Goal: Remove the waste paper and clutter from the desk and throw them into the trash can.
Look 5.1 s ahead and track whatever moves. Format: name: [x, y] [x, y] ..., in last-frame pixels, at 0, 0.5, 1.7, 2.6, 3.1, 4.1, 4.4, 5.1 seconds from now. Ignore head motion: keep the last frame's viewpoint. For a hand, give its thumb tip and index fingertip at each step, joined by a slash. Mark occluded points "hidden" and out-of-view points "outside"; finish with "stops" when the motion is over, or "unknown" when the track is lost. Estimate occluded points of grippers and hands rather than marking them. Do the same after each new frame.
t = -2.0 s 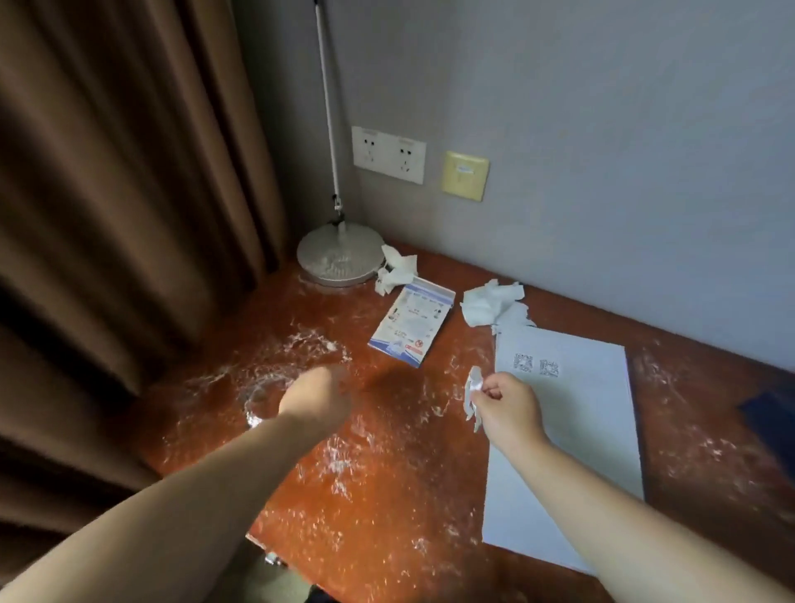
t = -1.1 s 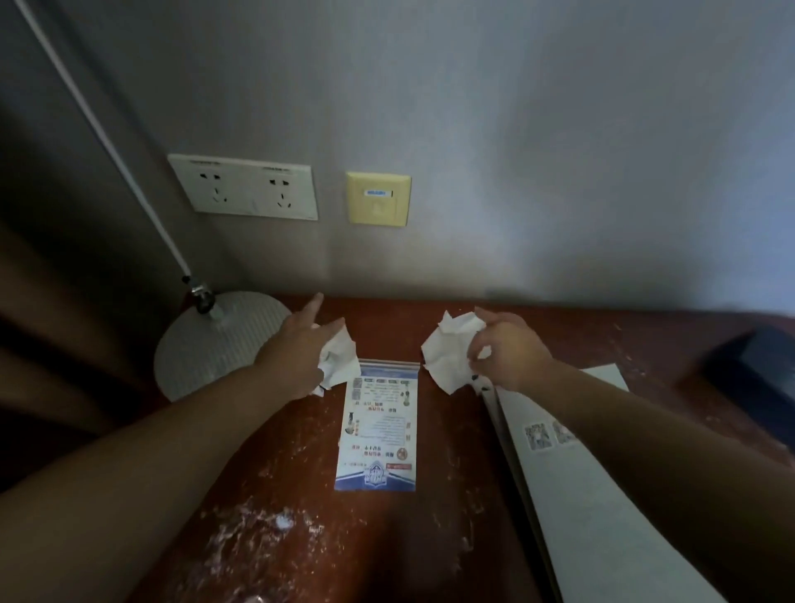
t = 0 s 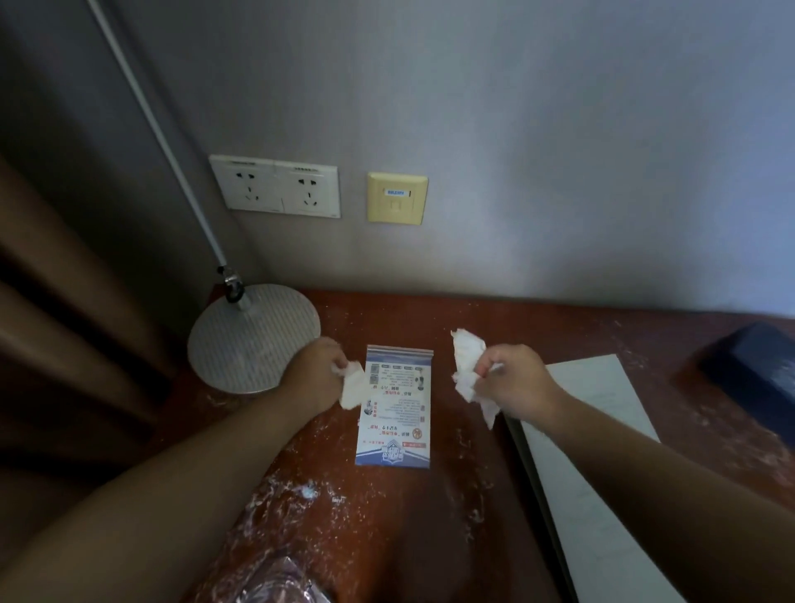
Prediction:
crumpled white tissue: [352, 384] [321, 413] [585, 573] outside outside outside [768, 509] hidden
large crumpled white tissue: [471, 369] [499, 460] outside outside outside outside [735, 520] [782, 525]
left hand: [335, 370]/[342, 363] [304, 403]/[303, 406] [566, 547]/[565, 526] outside outside outside [785, 512]/[786, 524] [779, 528]/[757, 520]
right hand: [475, 384]/[472, 381] [507, 486]/[504, 488] outside outside outside outside [765, 525]/[752, 523] outside/[784, 511]

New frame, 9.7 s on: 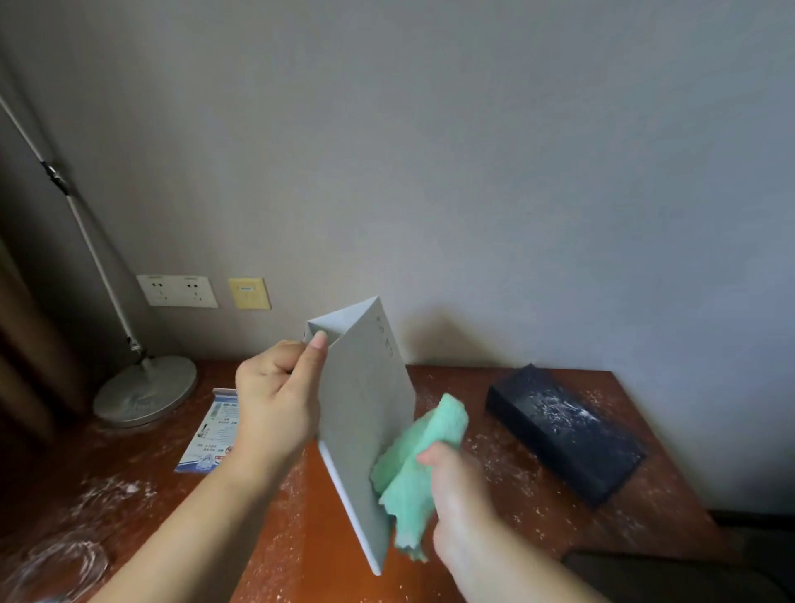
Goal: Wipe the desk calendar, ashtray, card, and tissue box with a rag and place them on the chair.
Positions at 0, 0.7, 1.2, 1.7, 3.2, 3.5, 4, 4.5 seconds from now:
white and purple desk calendar: [364, 416] [311, 437] [345, 421] [316, 411] [382, 343] [371, 347] [339, 339] [338, 334]
green rag: [417, 470] [427, 367] [341, 402] [416, 447] [444, 304] [376, 353] [470, 386] [479, 430]
left hand: [321, 331]/[314, 389] [255, 309]/[202, 344] [265, 306]/[280, 308] [227, 289]/[224, 302] [303, 252]/[337, 258] [271, 248]/[294, 246] [214, 247]/[238, 262] [189, 262]/[210, 267]
right hand: [419, 459]/[414, 452] [424, 336]/[413, 344] [326, 417]/[333, 370] [407, 407]/[398, 401] [432, 324]/[442, 282] [387, 386]/[375, 340] [468, 375]/[478, 349] [475, 395]/[463, 390]

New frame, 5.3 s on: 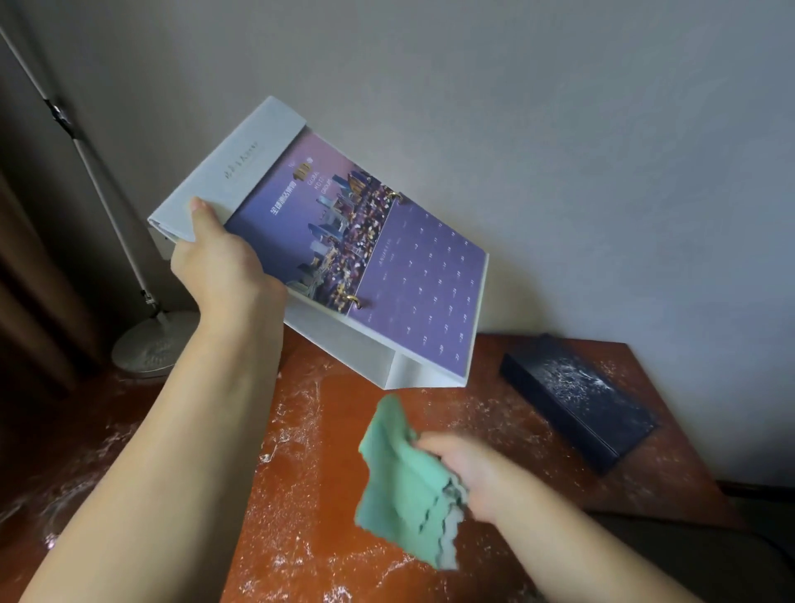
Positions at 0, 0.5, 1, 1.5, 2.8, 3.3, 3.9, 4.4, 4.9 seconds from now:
white and purple desk calendar: [342, 249] [401, 276] [389, 259] [466, 336] [96, 593] hidden hidden hidden hidden
green rag: [407, 485] [556, 282] [473, 438] [456, 317] [316, 352] hidden hidden outside outside
left hand: [199, 200]/[217, 201] [252, 198]/[271, 199] [294, 175]/[320, 174] [408, 234]/[442, 246] outside unknown
right hand: [413, 439]/[401, 459] [539, 304]/[515, 303] [467, 409]/[459, 429] [445, 356]/[437, 303] [313, 333]/[285, 322] unknown

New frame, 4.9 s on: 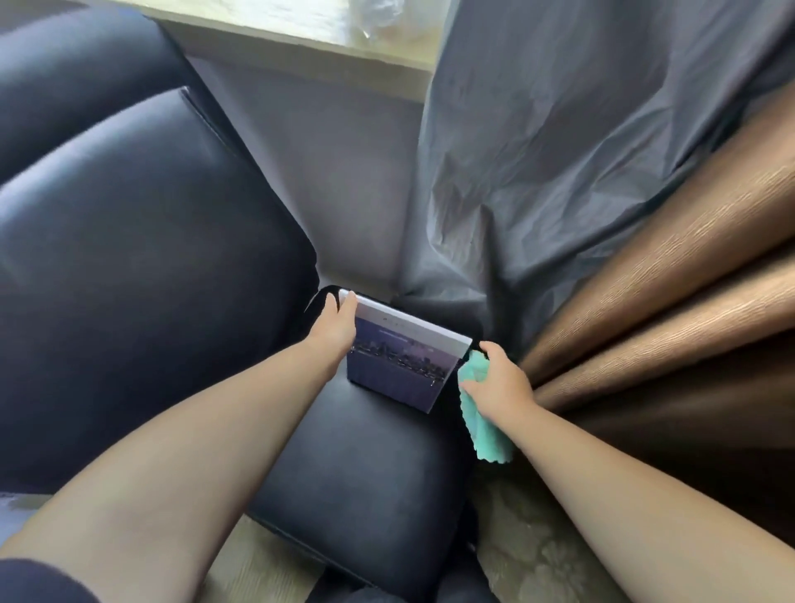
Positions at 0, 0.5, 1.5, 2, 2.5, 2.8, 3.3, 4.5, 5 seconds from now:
white and purple desk calendar: [402, 353] [380, 348] stops
green rag: [482, 410] [543, 444] outside outside outside outside outside hidden hidden
left hand: [349, 289]/[331, 288] [516, 360]/[503, 326] outside outside outside outside outside unknown
right hand: [464, 376]/[478, 342] [567, 425]/[560, 411] outside outside outside outside outside unknown

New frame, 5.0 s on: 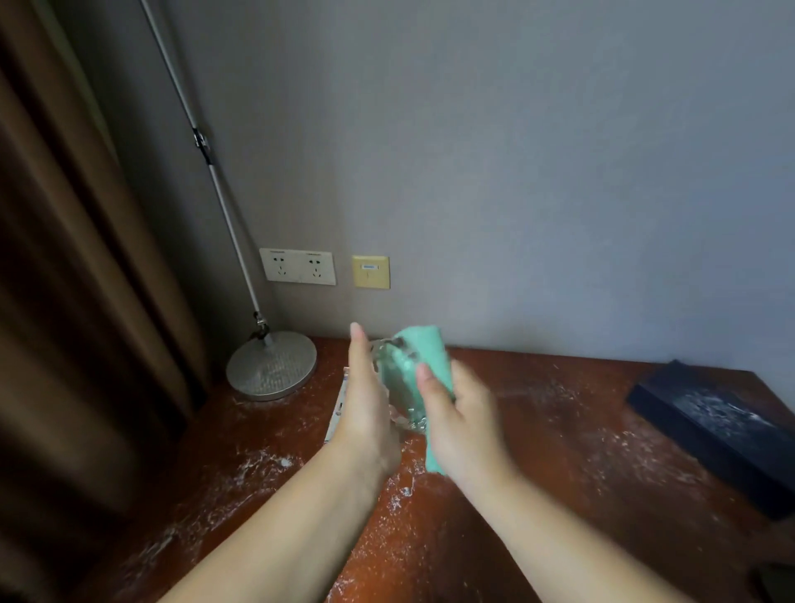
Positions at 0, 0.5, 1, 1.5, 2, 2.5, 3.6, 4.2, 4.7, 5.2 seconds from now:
green rag: [429, 379] [454, 350] [428, 353] [480, 471] [500, 480] outside hidden hidden outside outside
clear glass ashtray: [397, 383] [411, 410] [416, 422] [443, 396] [476, 422] outside hidden hidden hidden hidden
left hand: [364, 321]/[423, 348] [391, 350]/[433, 367] [406, 372]/[442, 370] [421, 359]/[436, 364] [426, 393]/[468, 390] outside unknown
right hand: [411, 360]/[405, 372] [448, 359]/[451, 350] [430, 356]/[435, 349] [463, 418]/[486, 455] [488, 417]/[467, 434] [300, 598]/[308, 558] unknown

